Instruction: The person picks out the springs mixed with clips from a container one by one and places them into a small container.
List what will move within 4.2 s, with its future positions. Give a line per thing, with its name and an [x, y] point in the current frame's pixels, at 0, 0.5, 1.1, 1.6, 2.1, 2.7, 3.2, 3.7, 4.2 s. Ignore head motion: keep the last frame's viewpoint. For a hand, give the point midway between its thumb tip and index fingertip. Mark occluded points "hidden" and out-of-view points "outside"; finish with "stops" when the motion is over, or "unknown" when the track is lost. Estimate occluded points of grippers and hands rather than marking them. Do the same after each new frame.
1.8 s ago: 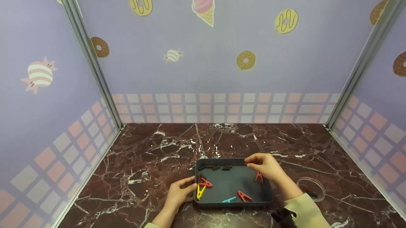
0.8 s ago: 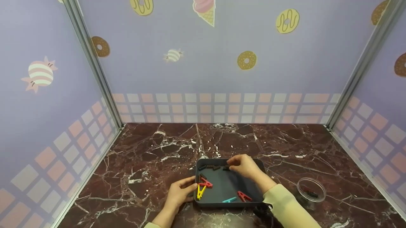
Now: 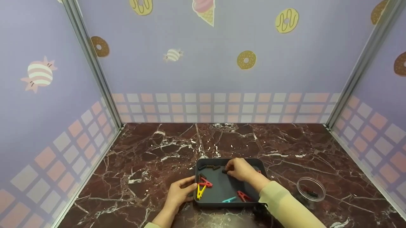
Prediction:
small dark spring: [225, 172] [225, 174] [227, 174] [233, 172] [240, 173] [258, 172] [284, 172] [303, 183] hidden
right hand: [224, 169] [224, 171] [227, 171] [232, 170] [239, 171] [258, 170] [282, 171] [300, 182] [303, 187]

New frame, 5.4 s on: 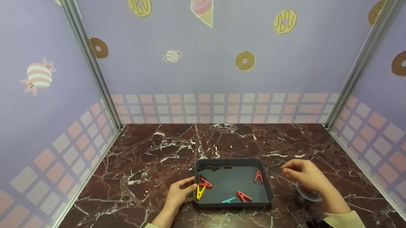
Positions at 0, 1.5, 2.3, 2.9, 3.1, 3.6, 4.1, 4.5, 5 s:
right hand: [279, 167] [238, 156] [227, 159] [225, 163] [225, 163] [230, 173] [230, 171] [230, 169] [233, 168]

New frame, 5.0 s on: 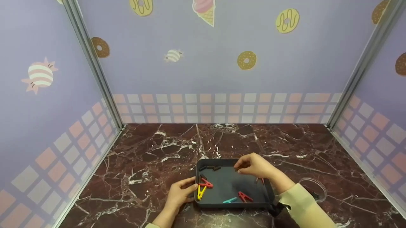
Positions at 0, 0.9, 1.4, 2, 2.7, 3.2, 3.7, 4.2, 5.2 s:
small brown spring: [236, 170] [263, 174] [288, 177] [304, 185] hidden hidden hidden hidden hidden
right hand: [234, 168] [261, 173] [286, 174] [302, 184] [301, 184] [292, 175] [278, 171] [270, 168] [248, 162]

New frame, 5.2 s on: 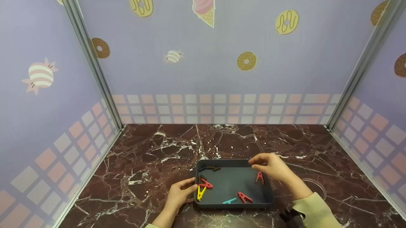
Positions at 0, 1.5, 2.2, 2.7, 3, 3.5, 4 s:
small brown spring: [216, 169] [216, 169] [217, 171] [219, 174] [220, 174] [221, 175] [226, 173]
right hand: [248, 162] [217, 165] [217, 169] [219, 172] [220, 172] [222, 171] [225, 171]

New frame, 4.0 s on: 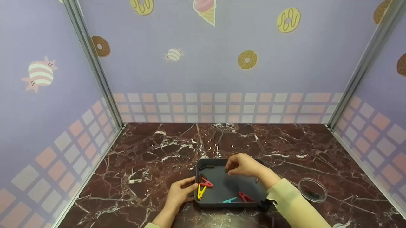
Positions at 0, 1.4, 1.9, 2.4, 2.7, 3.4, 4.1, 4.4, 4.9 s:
small brown spring: [226, 172] [285, 170] [304, 179] [308, 187] hidden hidden hidden hidden hidden
right hand: [225, 170] [283, 169] [301, 178] [307, 186] [307, 186] [296, 172] [270, 163] [259, 163] [238, 159]

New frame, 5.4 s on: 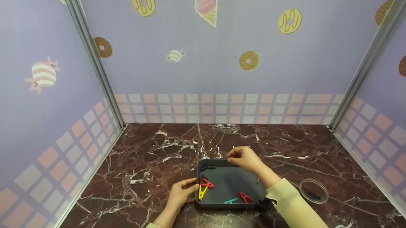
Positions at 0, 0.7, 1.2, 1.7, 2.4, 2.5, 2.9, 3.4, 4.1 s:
small brown spring: [212, 168] [212, 168] [211, 168] [215, 175] [217, 175] [217, 174] [222, 173] [229, 173] [246, 173]
right hand: [225, 156] [212, 161] [212, 166] [215, 172] [217, 171] [217, 171] [221, 171] [227, 171] [244, 172]

